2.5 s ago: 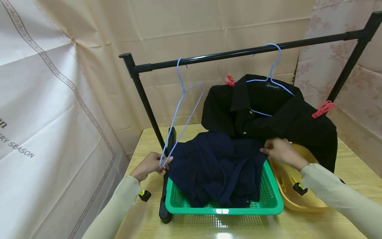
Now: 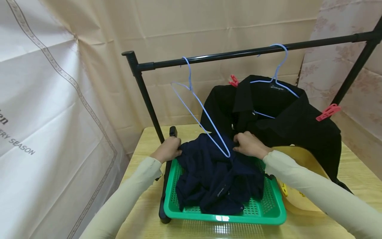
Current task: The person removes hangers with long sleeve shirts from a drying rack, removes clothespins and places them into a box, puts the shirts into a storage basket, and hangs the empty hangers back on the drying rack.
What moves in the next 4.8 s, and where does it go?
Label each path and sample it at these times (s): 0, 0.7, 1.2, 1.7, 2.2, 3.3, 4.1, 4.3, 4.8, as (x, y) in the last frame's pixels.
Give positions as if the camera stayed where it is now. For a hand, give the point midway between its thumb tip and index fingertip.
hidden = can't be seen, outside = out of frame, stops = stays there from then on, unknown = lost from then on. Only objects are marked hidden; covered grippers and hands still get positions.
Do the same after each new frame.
navy blue shirt: (216, 173) (216, 169) (220, 163) (218, 173) (216, 174) (219, 171) (216, 176) (216, 175) (218, 177)
left hand: (181, 151) (180, 132) (192, 155) (194, 168) (193, 172) (194, 145) (193, 177) (192, 179) (192, 151)
right hand: (235, 149) (232, 130) (233, 116) (232, 154) unknown

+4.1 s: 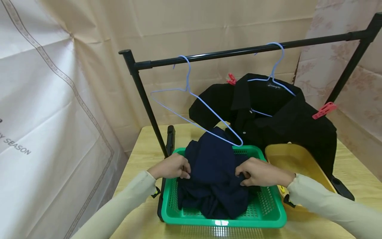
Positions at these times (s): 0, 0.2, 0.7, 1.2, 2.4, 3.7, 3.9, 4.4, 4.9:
navy blue shirt: (214, 174) (214, 173) (216, 175) (217, 175) (218, 179) (220, 185) stops
left hand: (191, 175) (191, 178) (190, 150) (188, 150) (189, 187) (189, 178) (191, 190) (190, 198) (191, 197)
right hand: (239, 182) (241, 182) (233, 146) (228, 146) (245, 189) (251, 175) (250, 191) (247, 200) (248, 196)

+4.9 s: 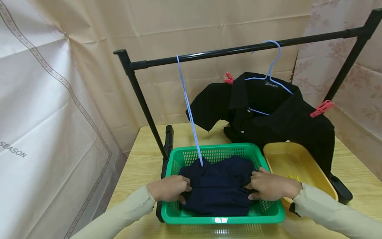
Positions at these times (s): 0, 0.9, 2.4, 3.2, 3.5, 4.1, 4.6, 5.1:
green plastic basket: (223, 207) (223, 200) (223, 198) stops
left hand: (190, 198) (191, 192) (167, 185) (166, 192) (166, 192) (166, 192) (166, 192) (168, 190)
right hand: (247, 196) (246, 189) (277, 151) (320, 137) (330, 133) (331, 126) (329, 124) (321, 121)

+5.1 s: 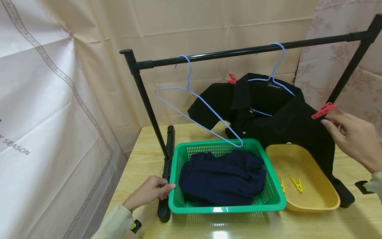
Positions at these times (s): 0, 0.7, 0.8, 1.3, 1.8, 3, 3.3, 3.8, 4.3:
black collared shirt: (272, 121) (269, 121) (267, 121) (265, 116) (251, 125) (233, 141) (233, 142) (232, 139) (225, 142)
light blue wire hanger: (272, 76) (264, 77) (261, 78) (259, 70) (241, 80) (205, 109) (201, 114) (204, 104) (210, 101)
red clothespin: (323, 111) (324, 109) (324, 107) (328, 101) (319, 106) (280, 124) (279, 128) (292, 121) (302, 119)
red clothespin: (232, 79) (227, 82) (225, 84) (220, 78) (198, 93) (175, 122) (171, 127) (165, 119) (156, 123)
right hand: (324, 123) (325, 119) (325, 117) (330, 111) (321, 116) (285, 134) (285, 137) (296, 133) (302, 131)

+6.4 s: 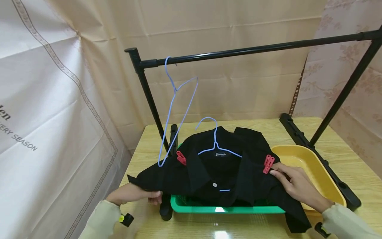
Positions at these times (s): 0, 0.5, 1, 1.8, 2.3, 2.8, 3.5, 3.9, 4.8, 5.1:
left hand: (160, 194) (153, 168) (172, 164) (173, 169) (172, 169) stops
right hand: (271, 173) (273, 171) (273, 170) (275, 168) (274, 167) (271, 159) (271, 155) (269, 154) (271, 153) (273, 152)

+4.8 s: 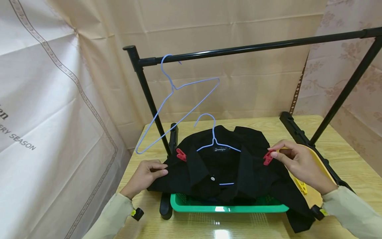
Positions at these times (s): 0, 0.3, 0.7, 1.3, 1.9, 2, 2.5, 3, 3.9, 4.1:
red clothespin: (269, 157) (269, 156) (269, 154) (270, 152) (274, 150) (275, 149) (279, 150) (287, 151) (300, 155) (302, 157)
right hand: (271, 152) (273, 151) (273, 149) (275, 148) (280, 145) (281, 145) (284, 145) (291, 147) (303, 152) (305, 153)

